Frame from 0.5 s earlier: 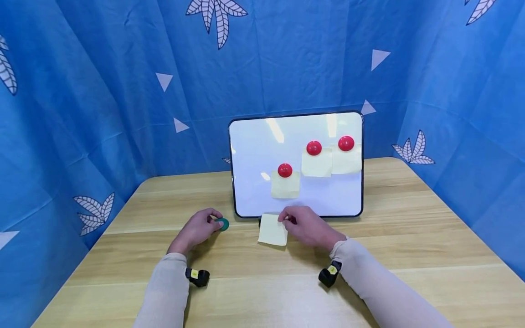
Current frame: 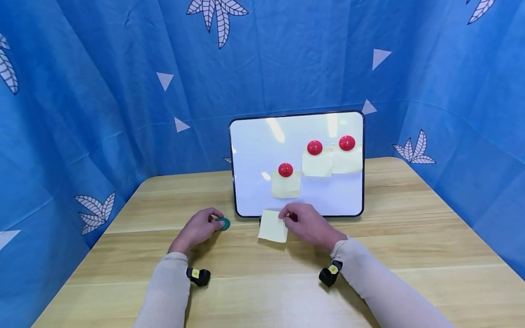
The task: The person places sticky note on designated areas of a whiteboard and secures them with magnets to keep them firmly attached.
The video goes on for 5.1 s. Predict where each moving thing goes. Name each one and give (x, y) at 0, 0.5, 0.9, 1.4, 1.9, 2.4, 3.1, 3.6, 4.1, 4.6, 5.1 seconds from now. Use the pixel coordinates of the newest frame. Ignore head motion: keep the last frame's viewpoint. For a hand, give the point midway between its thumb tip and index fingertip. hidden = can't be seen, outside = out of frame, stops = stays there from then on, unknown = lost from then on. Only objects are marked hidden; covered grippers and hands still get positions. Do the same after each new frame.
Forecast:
pale yellow sticky note: (273, 227) (275, 216) (275, 212) (268, 207) (266, 196) (263, 182) (256, 181) stops
green round magnet: (223, 223) (223, 223) (223, 223) (223, 223) (223, 223) (223, 222) (223, 222) (220, 218) (219, 207) (221, 199) (224, 193)
right hand: (279, 221) (283, 211) (283, 209) (276, 205) (275, 192) (270, 181) (262, 178) (259, 179) (260, 180) stops

